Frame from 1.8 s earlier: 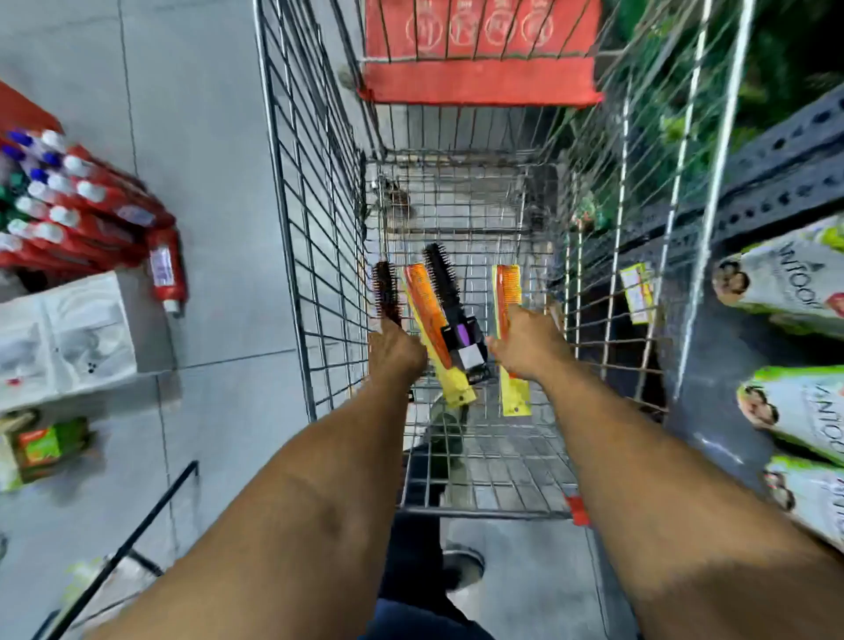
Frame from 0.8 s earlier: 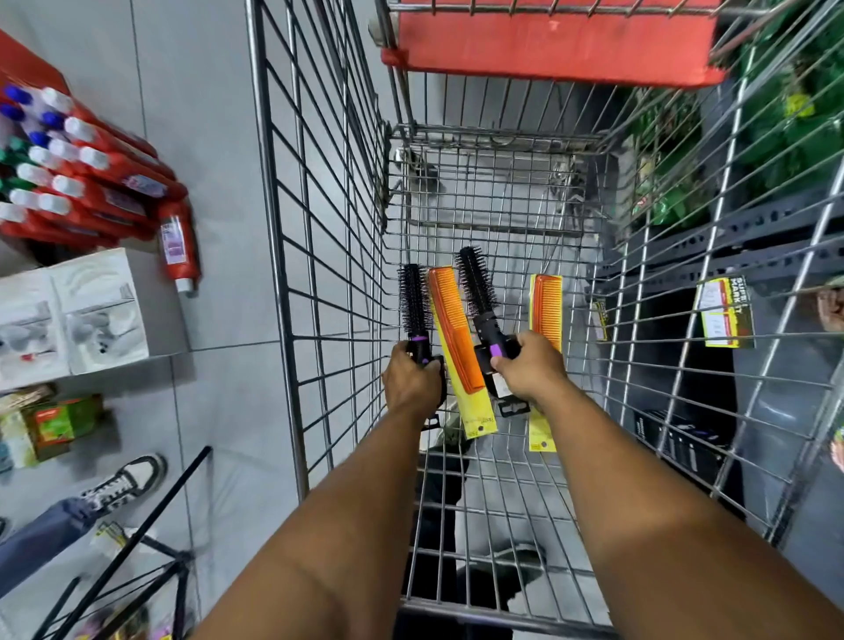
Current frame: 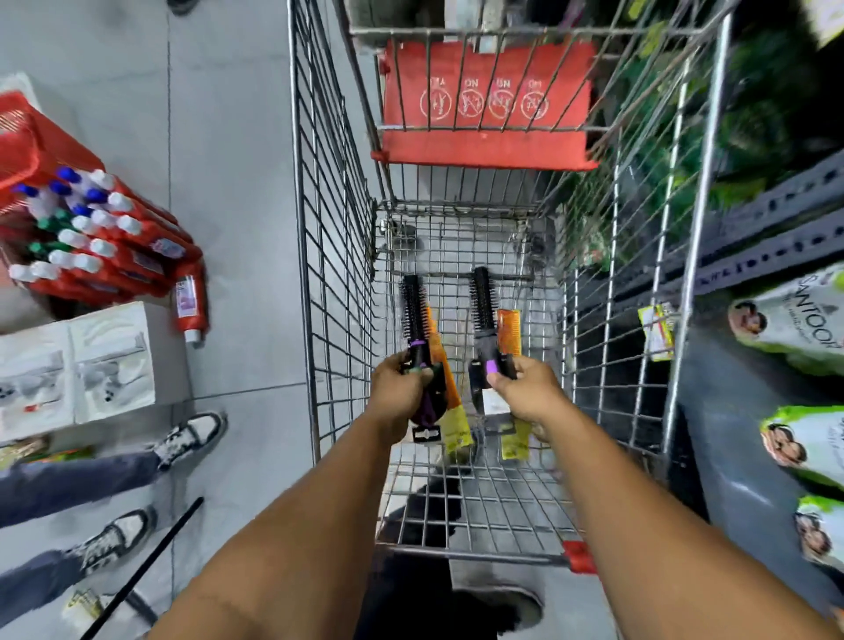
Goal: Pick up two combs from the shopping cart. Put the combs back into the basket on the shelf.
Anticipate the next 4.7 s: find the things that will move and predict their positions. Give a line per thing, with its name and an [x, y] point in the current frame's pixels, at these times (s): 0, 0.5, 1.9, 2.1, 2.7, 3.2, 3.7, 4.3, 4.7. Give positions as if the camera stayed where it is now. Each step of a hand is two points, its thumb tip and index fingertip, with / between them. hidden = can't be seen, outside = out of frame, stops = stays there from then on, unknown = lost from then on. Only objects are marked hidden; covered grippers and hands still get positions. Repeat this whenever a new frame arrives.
black and purple round hairbrush: [418, 351] [445, 372] hidden hidden hidden hidden hidden hidden hidden
black round hairbrush with white label: [488, 347] [530, 377] hidden hidden hidden hidden hidden hidden hidden
left hand: [427, 377]/[430, 363] [446, 395]/[445, 369] unknown
right hand: [489, 371]/[493, 363] [528, 414]/[527, 412] unknown

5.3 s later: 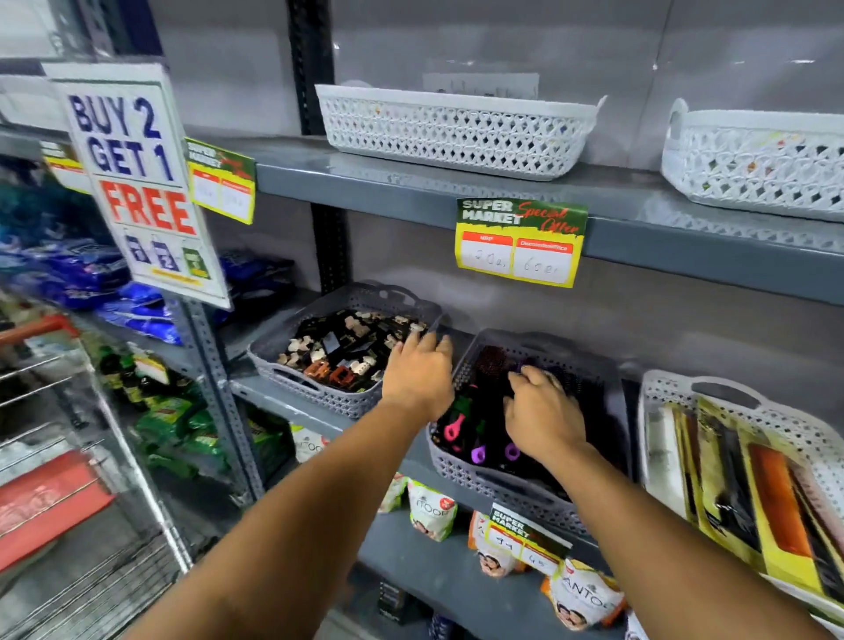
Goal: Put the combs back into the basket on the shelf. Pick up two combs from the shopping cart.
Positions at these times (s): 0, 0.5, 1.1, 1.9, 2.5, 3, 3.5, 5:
orange comb in yellow packet: outside outside outside outside outside outside outside [442, 434]
orange comb in yellow packet: outside outside outside outside outside outside [133, 638] [515, 441]
left hand: [436, 366]/[435, 335] [140, 439]/[118, 392] outside outside outside outside outside [446, 400]/[451, 395]
right hand: [503, 396]/[506, 373] [285, 409]/[285, 372] [84, 552]/[85, 519] outside outside outside [118, 620]/[119, 620] [514, 394]/[520, 388]

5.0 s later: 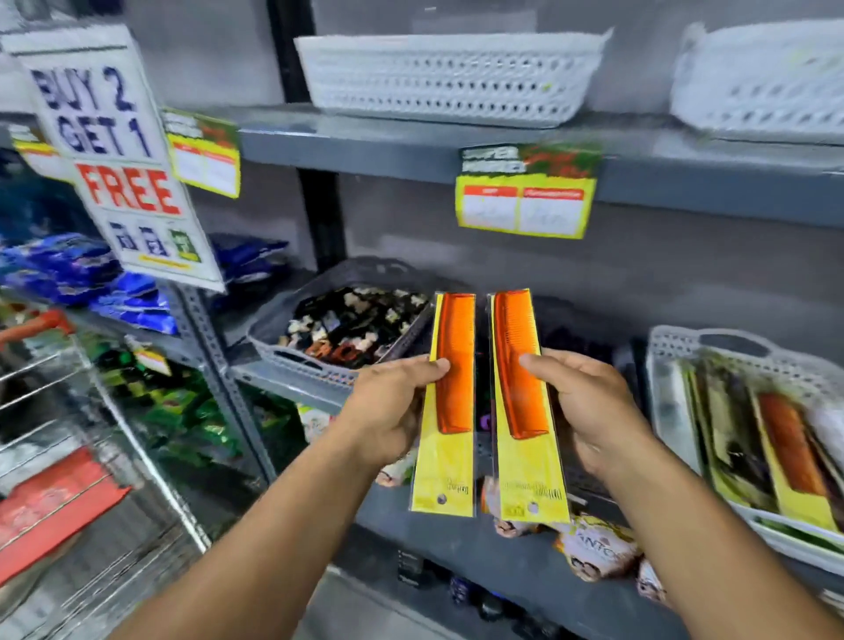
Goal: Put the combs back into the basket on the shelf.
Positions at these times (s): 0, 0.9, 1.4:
orange comb in yellow packet: [450, 402] [732, 428] [733, 440]
orange comb in yellow packet: [525, 404] [828, 455] [789, 469]
left hand: [452, 367]/[457, 363] [750, 398]/[734, 388] [753, 424]/[734, 419]
right hand: [521, 356]/[526, 350] [837, 416]/outside [813, 436]/[811, 429]

